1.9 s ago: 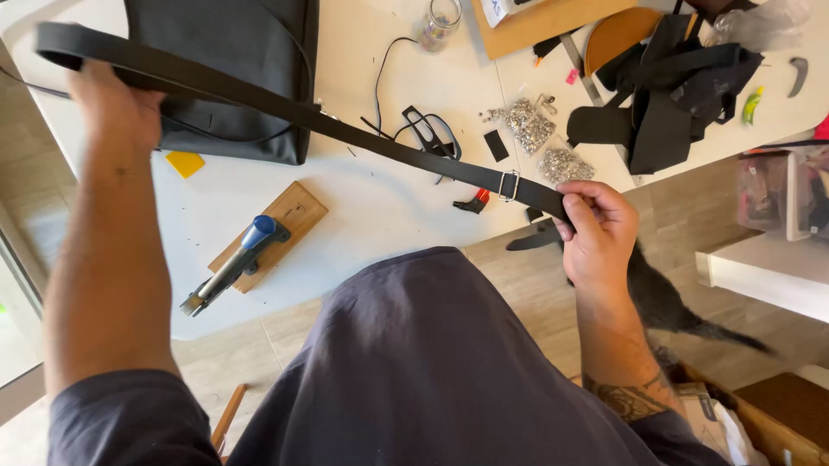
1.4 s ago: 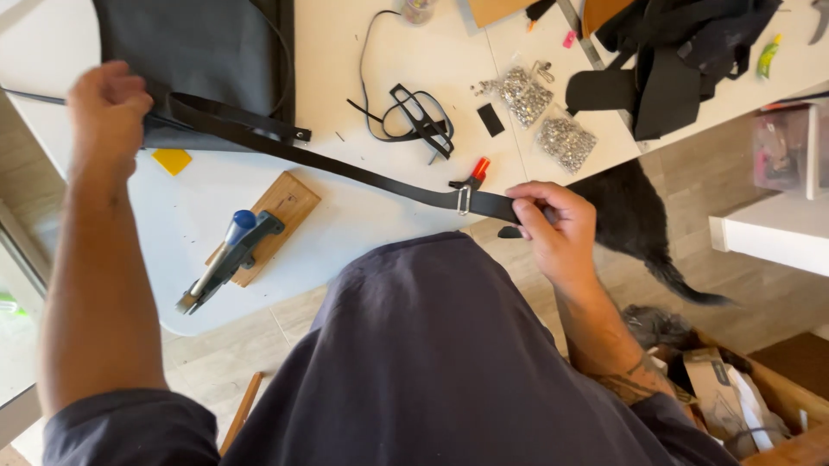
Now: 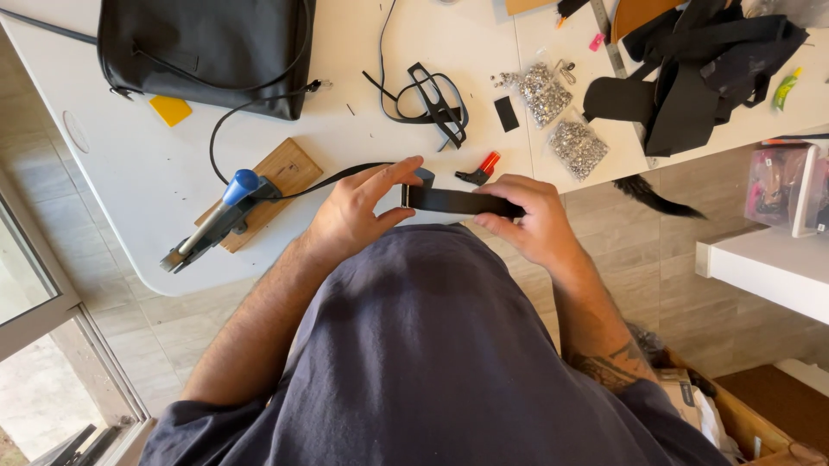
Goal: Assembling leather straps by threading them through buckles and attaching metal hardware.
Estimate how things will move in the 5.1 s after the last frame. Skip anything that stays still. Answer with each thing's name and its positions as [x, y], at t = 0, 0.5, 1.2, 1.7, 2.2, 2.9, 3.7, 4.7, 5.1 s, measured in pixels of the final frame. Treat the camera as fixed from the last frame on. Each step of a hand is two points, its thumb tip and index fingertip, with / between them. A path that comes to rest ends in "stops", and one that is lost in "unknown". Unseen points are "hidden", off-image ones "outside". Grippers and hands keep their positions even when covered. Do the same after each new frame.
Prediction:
long black leather strap with slider buckle: [427, 198] [410, 190] [430, 179] [401, 166] [397, 169] [390, 113] [423, 121] [418, 109] [403, 106]
left hand: [414, 208]/[418, 158] [379, 195]/[374, 138] [385, 192]/[389, 146] [408, 200]/[384, 216] [405, 199]/[400, 164] [389, 194]/[383, 153] [420, 194]/[410, 168] [396, 177]/[390, 144] [436, 197]/[429, 161]
right hand: [472, 217]/[474, 191] [489, 214]/[495, 192] [491, 211]/[494, 187] [453, 196]/[453, 188] [442, 208]/[443, 200] [426, 195]/[427, 182] [440, 192]/[435, 178] [524, 165]/[509, 154] [468, 161]/[460, 141]

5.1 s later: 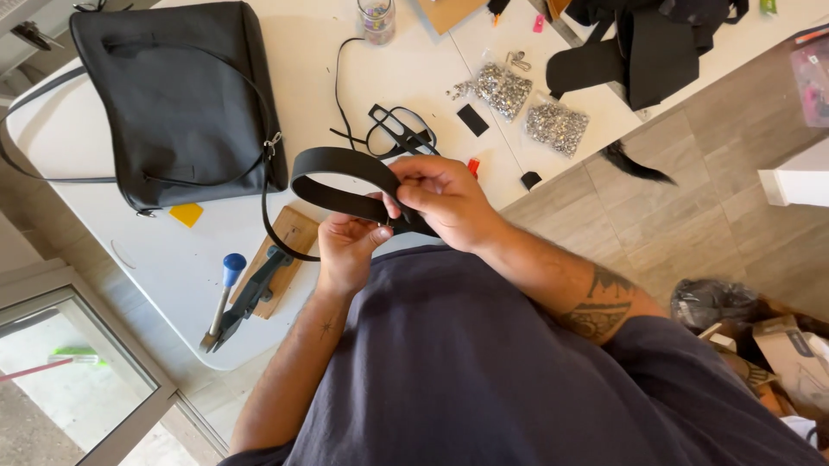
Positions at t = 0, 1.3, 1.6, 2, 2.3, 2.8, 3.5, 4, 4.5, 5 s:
long black leather strap with slider buckle: [330, 162] [424, 205] [402, 209] [398, 199] [379, 213] [306, 248] [136, 307] [227, 391] outside outside
small black leather loop: [530, 179] [530, 179] [530, 179] [504, 149] [516, 151] stops
left hand: [397, 227]/[381, 197] [396, 270]/[393, 258] [378, 279]/[374, 271] [377, 290]/[370, 285] [376, 284]/[367, 278] [339, 322]/[328, 323] [349, 285]/[355, 284] [337, 238]/[332, 229] [356, 368]/[352, 363] [361, 442]/[364, 439]
right hand: [396, 193]/[381, 179] [487, 212]/[487, 203] [517, 196]/[541, 168] [494, 164]/[502, 147] [427, 227]/[425, 212] [395, 218]/[390, 221] [381, 213]/[371, 212] [378, 230]/[362, 214] [346, 224]/[345, 211] [331, 305]/[337, 296]

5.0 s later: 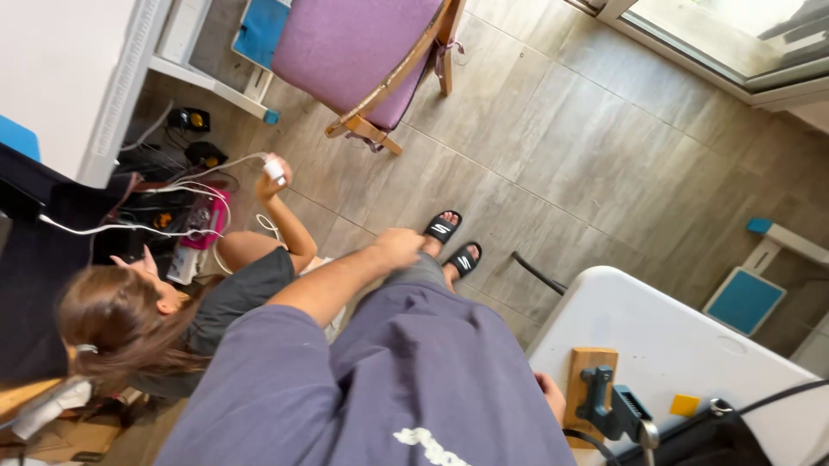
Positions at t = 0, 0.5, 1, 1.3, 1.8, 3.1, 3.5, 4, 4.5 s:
long black leather strap with slider buckle: [589, 440] [589, 440] [589, 440] [589, 440] [589, 440] [589, 440] outside outside outside
short black leather strip: hidden hidden outside outside [483, 276] outside outside hidden hidden
left hand: [418, 257]/[414, 250] [210, 142]/[204, 136] [123, 7]/outside outside [453, 277]/[471, 278] outside outside outside outside
right hand: [526, 390]/[523, 394] [541, 285]/[539, 287] [484, 285]/[488, 288] [471, 261]/[471, 265] [453, 282]/[489, 269] outside outside outside outside

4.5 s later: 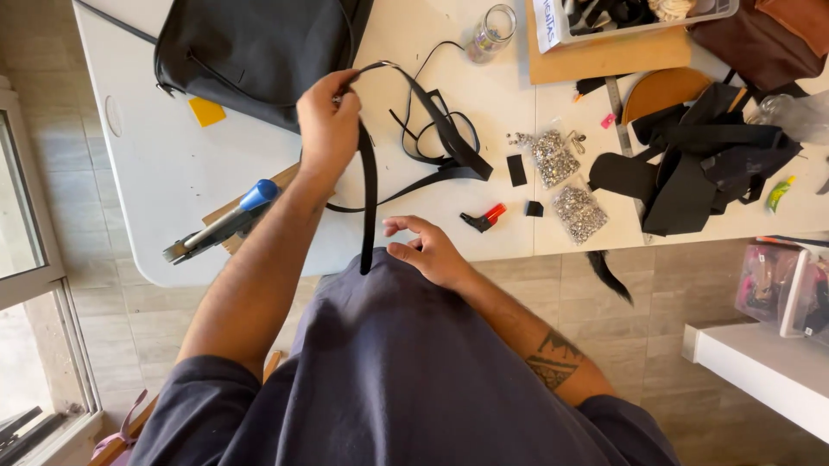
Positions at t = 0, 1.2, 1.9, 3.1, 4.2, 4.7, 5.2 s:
long black leather strap with slider buckle: [421, 97] [427, 218] [408, 193] [398, 169] [435, 188] [442, 192] [447, 194]
left hand: [344, 97]/[357, 71] [397, 208]/[399, 208] [376, 199]/[399, 213] [377, 165]/[395, 185] [410, 193]/[421, 202] [416, 203]/[422, 205] [424, 219]/[427, 212]
right hand: [389, 245]/[383, 223] [516, 273]/[487, 258] [566, 222]/[566, 209] [435, 218]/[435, 202] [424, 207]/[427, 215] [423, 211]/[436, 219] [428, 217]/[438, 231]

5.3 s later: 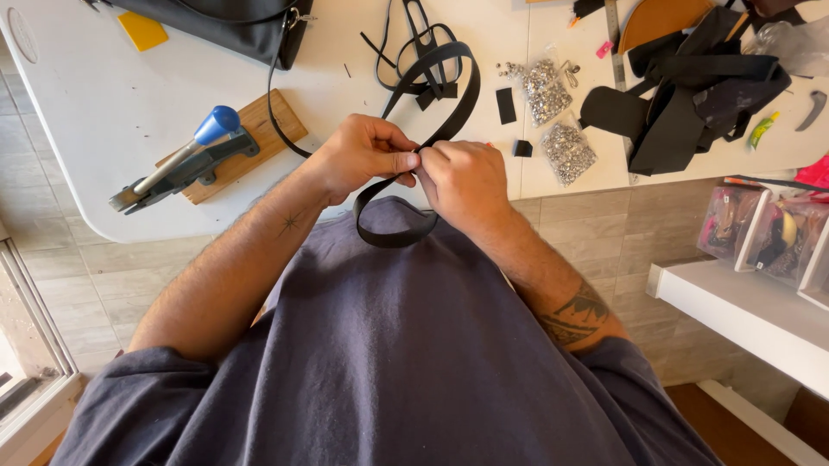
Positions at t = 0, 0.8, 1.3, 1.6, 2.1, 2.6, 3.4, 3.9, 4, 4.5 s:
long black leather strap with slider buckle: [438, 133] [436, 136] [442, 135] [445, 123] [444, 121] [443, 130] [396, 96] [432, 142] [441, 148] [446, 133]
left hand: [418, 163]/[418, 154] [414, 156]/[411, 152] [421, 156]/[414, 157] [435, 142]/[427, 144] [420, 140]/[416, 146] [419, 145]/[417, 151] [359, 109]/[363, 105] [367, 158]/[347, 134] [370, 174]/[353, 156] [392, 175]/[369, 146]
right hand: [423, 159]/[430, 171] [424, 157]/[429, 165] [425, 158]/[430, 164] [439, 145]/[441, 148] [431, 152]/[433, 147] [421, 152]/[424, 159] [509, 159]/[516, 154] [433, 187]/[450, 188] [434, 190]/[450, 190] [423, 190]/[446, 191]

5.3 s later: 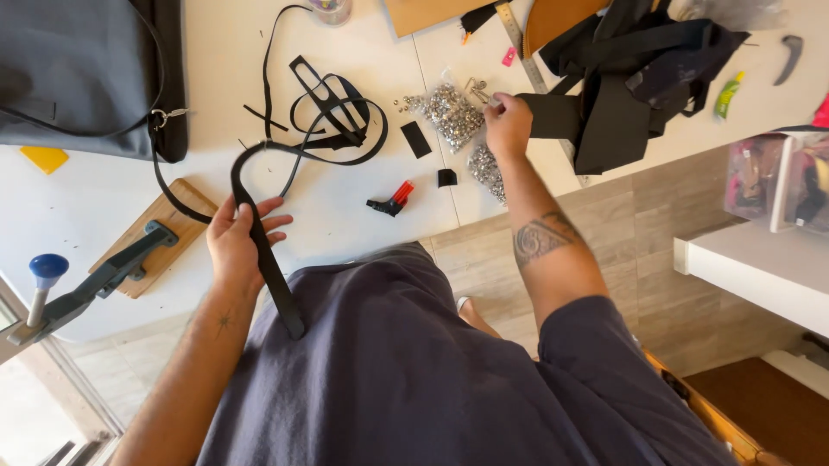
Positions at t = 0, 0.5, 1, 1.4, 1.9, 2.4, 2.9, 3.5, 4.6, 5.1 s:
long black leather strap with slider buckle: [285, 149] [301, 169] [296, 172] [287, 180] [265, 200] [265, 182] [261, 189] [254, 198] [251, 162] [272, 134]
silver swivel snap hook: [478, 91] [483, 99] [401, 182] [337, 240] [340, 204] [329, 207] stops
left hand: [243, 206]/[245, 190] [259, 228]/[239, 204] [254, 185]/[270, 172] [267, 215]/[279, 204] [229, 237]/[240, 215] [233, 240]/[225, 205] [206, 224]/[235, 191] [233, 240]/[269, 168] [234, 219]/[215, 175] [254, 201]/[245, 178]
right hand: [483, 107]/[491, 98] [480, 108]/[491, 105] [406, 194]/[409, 182] [343, 252]/[344, 241] [348, 217]/[353, 207] [505, 193]/[509, 185] [417, 266]/[402, 264] [245, 307]/[238, 292] [362, 202]/[374, 170] [373, 199]/[371, 182]

